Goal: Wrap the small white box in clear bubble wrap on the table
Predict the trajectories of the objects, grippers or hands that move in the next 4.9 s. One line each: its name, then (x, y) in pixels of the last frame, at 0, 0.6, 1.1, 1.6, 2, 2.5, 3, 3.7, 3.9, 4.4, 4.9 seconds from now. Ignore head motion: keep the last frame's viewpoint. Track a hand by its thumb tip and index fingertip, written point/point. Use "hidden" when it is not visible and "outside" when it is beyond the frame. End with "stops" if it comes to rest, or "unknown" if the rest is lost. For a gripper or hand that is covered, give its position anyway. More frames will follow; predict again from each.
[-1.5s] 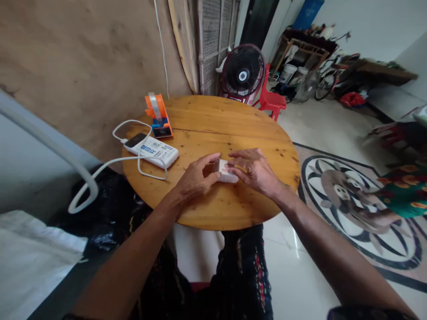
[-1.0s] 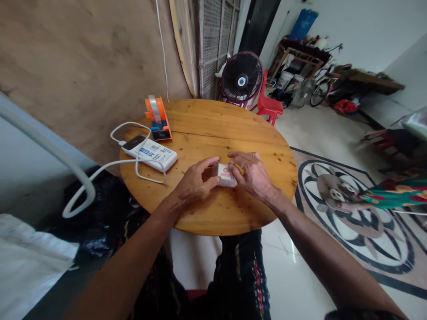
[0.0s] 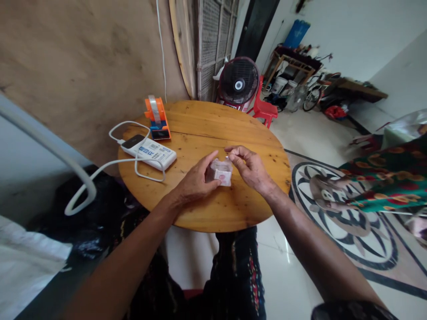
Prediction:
small white box with red logo: (223, 176) (221, 175) (225, 177) (228, 174) (225, 174) (226, 177) (231, 173) stops
clear bubble wrap sheet: (222, 172) (222, 167) (225, 164) (225, 163) (228, 165) (229, 166) (234, 167) (233, 164) (232, 163) stops
left hand: (220, 181)/(218, 152) (221, 183)/(218, 149) (222, 188)/(223, 155) (224, 180)/(222, 162) (224, 181)/(222, 163) (223, 180)/(221, 163) (223, 156)/(226, 157) (225, 151)/(226, 142) (222, 148)/(225, 142) (223, 151)/(222, 153) (225, 154)/(220, 154)
right hand: (230, 156)/(230, 162) (234, 140)/(235, 147) (242, 124)/(241, 129) (236, 131)/(236, 133) (253, 130)/(248, 129) (236, 152)/(233, 153) (245, 154)/(246, 157) (245, 143)/(244, 149) (251, 145)/(251, 150) (245, 148)/(245, 149) (241, 149)/(238, 148)

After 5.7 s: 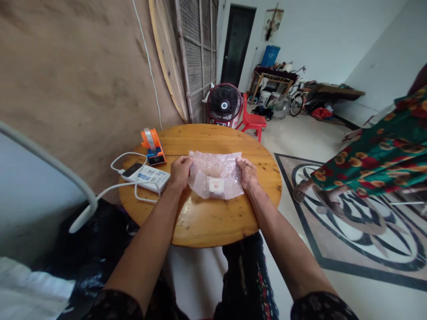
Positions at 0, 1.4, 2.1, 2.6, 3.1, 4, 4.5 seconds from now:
clear bubble wrap sheet: (216, 174) (217, 174) (218, 179) (217, 179) (215, 180) (219, 188) (217, 185)
left hand: (193, 159)/(193, 162) (205, 165)/(211, 165) (210, 165)/(216, 170) (209, 166)/(215, 168) (204, 162)/(209, 170) (209, 184)/(216, 170) (208, 186)/(215, 164)
right hand: (236, 159)/(239, 163) (235, 161)/(237, 167) (237, 161)/(234, 158) (223, 166)/(219, 166) (227, 172)/(224, 179) (224, 184)/(218, 173) (222, 171)/(219, 167)

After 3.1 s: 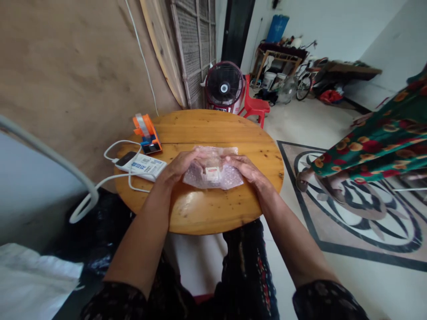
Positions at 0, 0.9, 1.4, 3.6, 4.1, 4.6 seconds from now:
small white box with red logo: (212, 174) (212, 174) (212, 174) (212, 165) (210, 161) (215, 163)
clear bubble wrap sheet: (213, 168) (217, 176) (215, 173) stops
left hand: (200, 149)/(207, 158) (207, 172)/(214, 157) (206, 175)/(213, 152) (208, 177)/(212, 154) stops
right hand: (226, 160)/(223, 167) (222, 172)/(216, 161) (221, 159)/(218, 155) (220, 173)/(211, 161) (213, 170)/(209, 158) (219, 172)/(215, 160)

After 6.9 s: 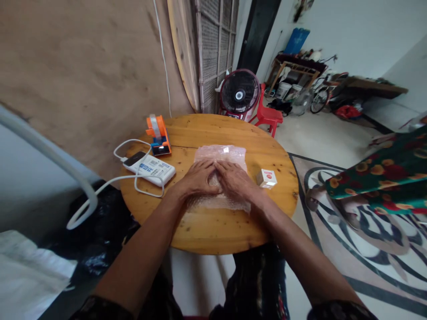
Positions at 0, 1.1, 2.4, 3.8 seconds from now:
small white box with red logo: (268, 179) (268, 179) (268, 179) (225, 189)
left hand: (221, 191)/(221, 167) (216, 187)/(220, 174) (216, 189)/(219, 174) (218, 188)/(220, 157)
right hand: (221, 176)/(214, 164) (230, 176)/(230, 165) unknown

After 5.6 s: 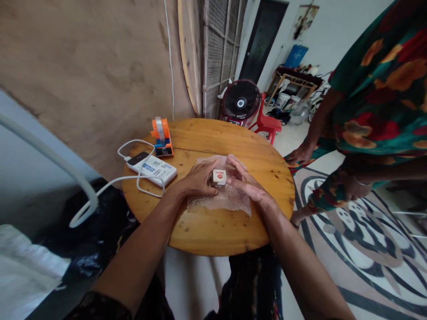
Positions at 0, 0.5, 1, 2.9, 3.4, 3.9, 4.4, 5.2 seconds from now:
clear bubble wrap sheet: (219, 186) (219, 186) (218, 187) (218, 177) (220, 175) (222, 174) (224, 177) (227, 179)
right hand: (227, 180)/(227, 157) (220, 185)/(220, 165) (227, 181)/(225, 164) (231, 193)/(226, 194) (227, 175)/(228, 178) (225, 175)/(230, 178) (226, 177)/(231, 178) (226, 179)/(232, 181)

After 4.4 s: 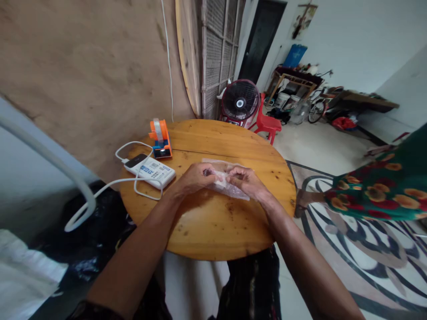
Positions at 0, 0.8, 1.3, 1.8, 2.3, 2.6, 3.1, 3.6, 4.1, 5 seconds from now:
left hand: (220, 178)/(215, 180) (216, 178)/(212, 182) (218, 180)/(212, 182) (219, 180)/(211, 182) (217, 180)/(211, 182) (219, 180)/(212, 182) (214, 182)/(208, 185) (213, 182)/(205, 186) (215, 180)/(208, 185) (217, 177)/(212, 180)
right hand: (225, 179)/(230, 180) (226, 181)/(231, 183) (225, 182)/(228, 177) (225, 180)/(224, 176) (226, 181)/(220, 173) (226, 180)/(219, 175) (226, 180)/(221, 167) (226, 181)/(220, 169) stops

